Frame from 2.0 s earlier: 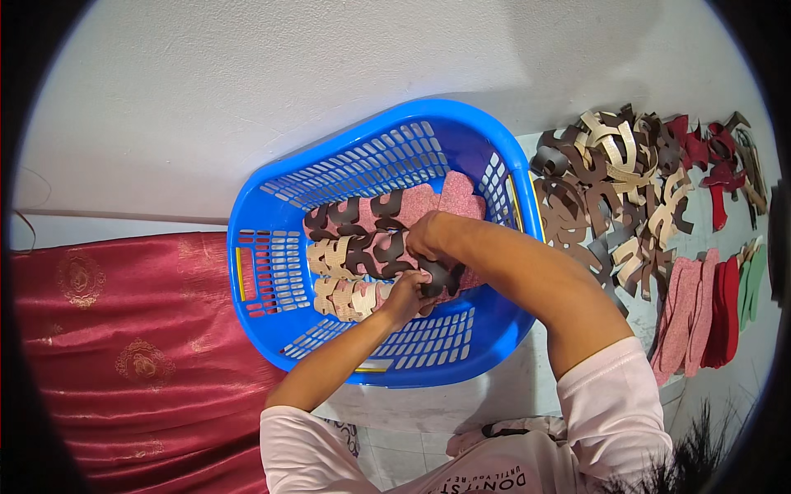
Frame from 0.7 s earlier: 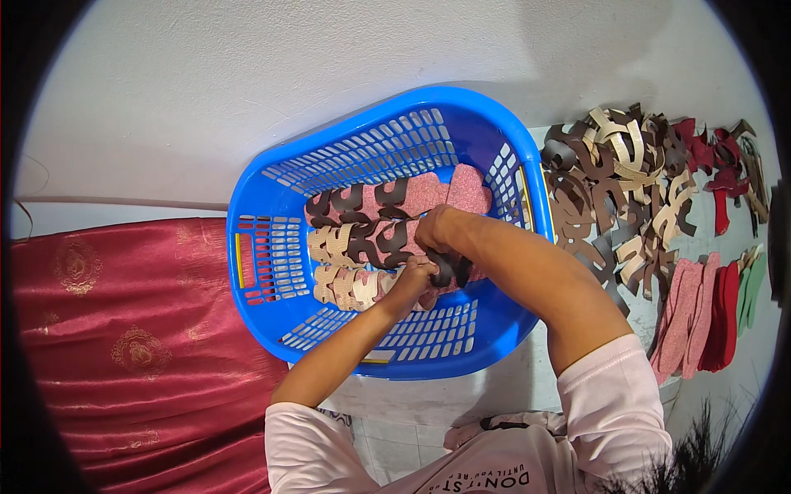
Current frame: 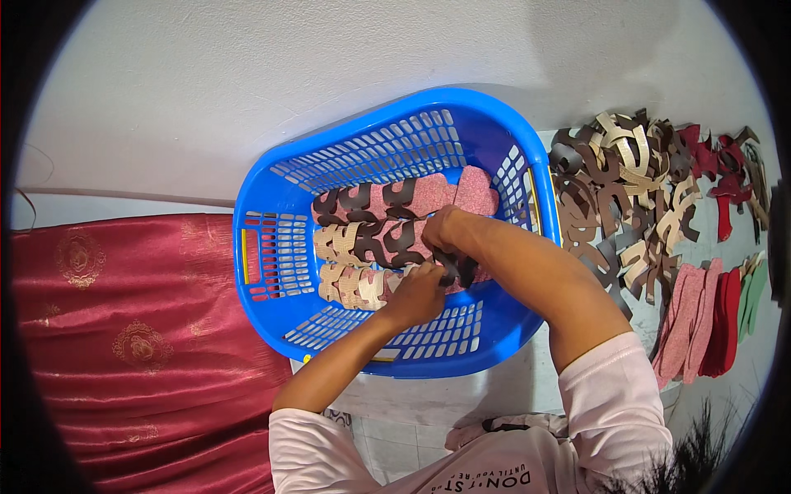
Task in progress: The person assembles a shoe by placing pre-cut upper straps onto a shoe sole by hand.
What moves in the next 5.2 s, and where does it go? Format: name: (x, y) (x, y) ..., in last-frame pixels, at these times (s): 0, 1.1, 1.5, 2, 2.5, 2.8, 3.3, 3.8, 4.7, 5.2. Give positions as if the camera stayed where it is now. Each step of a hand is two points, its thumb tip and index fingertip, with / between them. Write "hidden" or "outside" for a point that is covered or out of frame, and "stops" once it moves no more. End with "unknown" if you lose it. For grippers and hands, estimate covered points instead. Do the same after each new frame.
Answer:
pink sandal with dark brown strap: (456, 272) (459, 270) (455, 274) (456, 290) (467, 302) stops
red shoe sole: (728, 321) (728, 321) (728, 321) (728, 321) (728, 321) (728, 321) (728, 321) (726, 315) (666, 343) (595, 336)
left hand: (440, 290)/(447, 265) (442, 298)/(452, 269) (444, 295)/(452, 267) (441, 293)/(451, 266) (435, 279)/(448, 259) (424, 275)/(428, 253) (449, 307)/(453, 275) (669, 333)/(670, 317) (679, 325)/(673, 309) (581, 318)/(595, 307)
right hand: (451, 250)/(438, 249) (445, 239)/(436, 232) (431, 213)/(429, 207) (625, 296)/(626, 295) (638, 379)/(638, 379) (631, 394)/(631, 392) (671, 395)/(672, 393) (719, 344)/(734, 329) (659, 400)/(670, 381) (605, 396)/(603, 376)

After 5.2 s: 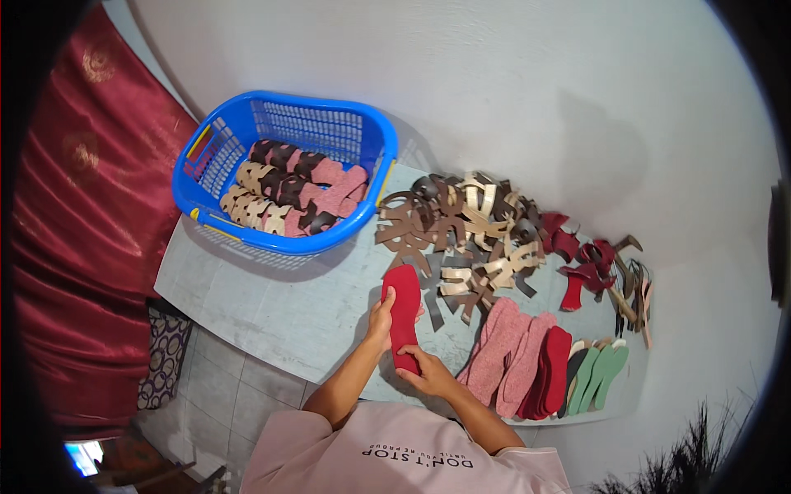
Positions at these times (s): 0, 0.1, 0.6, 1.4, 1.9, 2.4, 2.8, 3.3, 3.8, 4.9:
red shoe sole: (403, 317) (396, 318) (382, 314) (382, 314) (384, 314) (383, 314) (382, 314) (380, 315) (379, 314) (373, 314)
brown H-shaped strap: hidden hidden hidden (422, 191) (433, 172) (447, 228) (421, 224) stops
left hand: (391, 286)/(409, 293) (384, 284)/(400, 292) (369, 285)/(382, 290) (371, 285)/(385, 290) (372, 285)/(387, 290) (373, 284)/(386, 288) stops
right hand: (401, 371)/(402, 353) (395, 364)/(395, 348) (425, 244)/(426, 244) (441, 199)/(447, 195) (457, 192)/(458, 195) (484, 247)/(486, 250) (457, 240)/(458, 236) (455, 245)/(457, 232) (471, 260)/(472, 260) (501, 279)/(498, 267)

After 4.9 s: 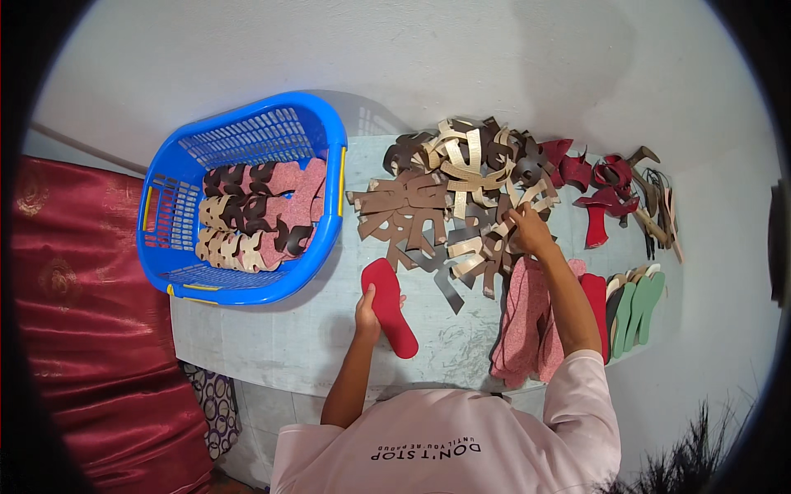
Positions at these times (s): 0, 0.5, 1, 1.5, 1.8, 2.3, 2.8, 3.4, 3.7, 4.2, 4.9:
red shoe sole: (388, 309) (387, 308) (403, 310) (446, 338) (449, 362) (421, 367) (429, 374) (447, 354) (450, 353) (443, 351) (440, 364)
cream H-shaped strap: (533, 201) (523, 204) (513, 219) (492, 294) (455, 334) (435, 342) (473, 357) (460, 322) (462, 322) (449, 324) (452, 342)
left hand: (371, 284)/(387, 281) (370, 284)/(387, 281) (393, 284)/(406, 284) (437, 307)/(455, 304) (431, 315)/(457, 307) (437, 340)/(444, 328) (438, 342)/(461, 342) (437, 322)/(460, 314) (449, 334)/(463, 320) (440, 320)/(455, 316) (448, 334)/(457, 326)
right hand: (515, 233)/(508, 220) (495, 232)/(507, 216) (502, 214)/(492, 224) (506, 281)/(499, 270) (440, 349)/(462, 323) (488, 361)/(500, 324) (495, 338)/(492, 330) (493, 334)/(491, 324) (495, 337)/(494, 329) (485, 349)/(489, 351) (467, 350)/(472, 321)

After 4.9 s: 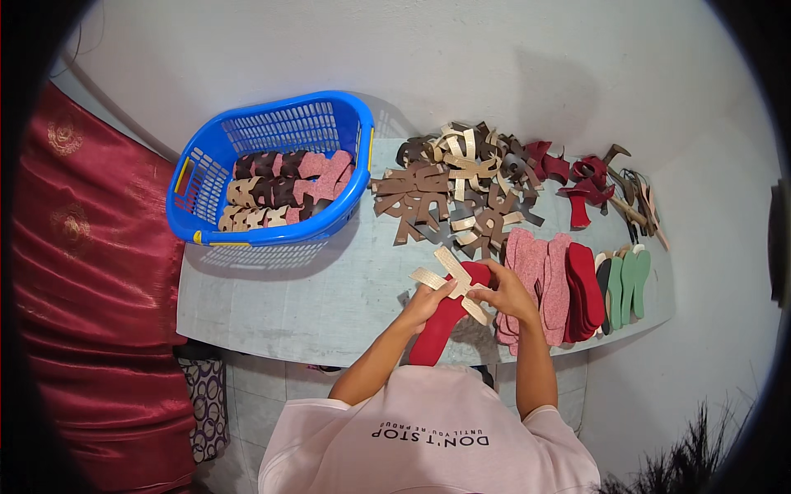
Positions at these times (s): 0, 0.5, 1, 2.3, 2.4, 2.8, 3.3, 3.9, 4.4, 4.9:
cream H-shaped strap: (459, 284) (460, 286) (472, 287) (464, 300) (463, 300) (455, 298) (446, 286) (452, 303) (452, 306) (463, 306)
left hand: (453, 279)/(461, 279) (458, 284)/(467, 286) (444, 289)/(443, 267) (450, 296)/(459, 284) (449, 296)/(458, 283) (446, 292)/(452, 282) (428, 284)/(432, 275) (447, 293)/(447, 285) (448, 293)/(451, 286) (453, 296)/(460, 289)
right hand: (472, 295)/(474, 270) (474, 294)/(477, 275) (486, 294)/(488, 284) (474, 302)/(474, 291) (473, 301)/(474, 291) (465, 297)/(465, 288) (479, 289)/(488, 271) (479, 295)/(478, 277) (475, 296)/(469, 288) (474, 302)/(471, 298)

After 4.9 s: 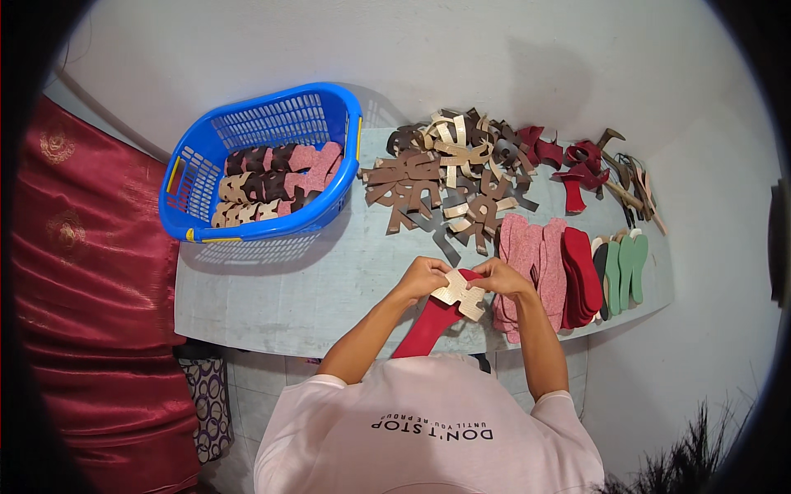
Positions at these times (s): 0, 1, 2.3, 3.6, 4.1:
red shoe sole: (438, 315) (443, 328) (485, 312) stops
cream H-shaped strap: (459, 294) (468, 307) (516, 287) (514, 291) (509, 293)
left hand: (448, 284)/(455, 276) (457, 298)/(455, 288) (492, 292)/(495, 285) (494, 299)/(495, 295) (493, 298)/(493, 293)
right hand: (470, 289)/(467, 286) (475, 304)/(467, 297) (518, 280)/(514, 274) (519, 285)/(513, 279) (513, 286)/(508, 280)

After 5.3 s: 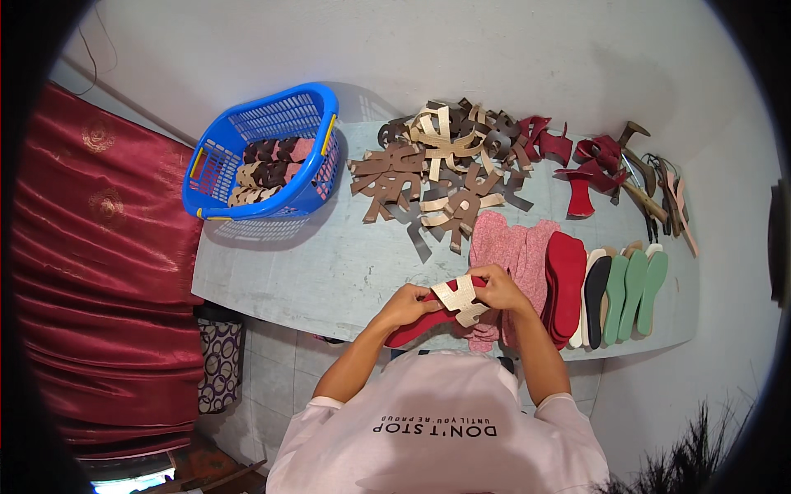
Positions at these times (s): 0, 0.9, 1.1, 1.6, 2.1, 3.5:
red shoe sole: (433, 314) (461, 304) (467, 302) (456, 297) (446, 302) (446, 289)
cream H-shaped strap: (461, 301) (481, 284) (485, 280) (467, 272) (454, 274) (438, 255)
left hand: (440, 306)/(443, 301) (448, 259)/(462, 270) (472, 243)/(474, 265) (454, 246)/(459, 256) (450, 258)/(451, 263) (434, 240)/(438, 244)
right hand: (468, 290)/(467, 288) (490, 274)/(483, 267) (493, 270)/(484, 263) (468, 264)/(471, 237) (445, 255)/(467, 225) (467, 266)/(463, 254)

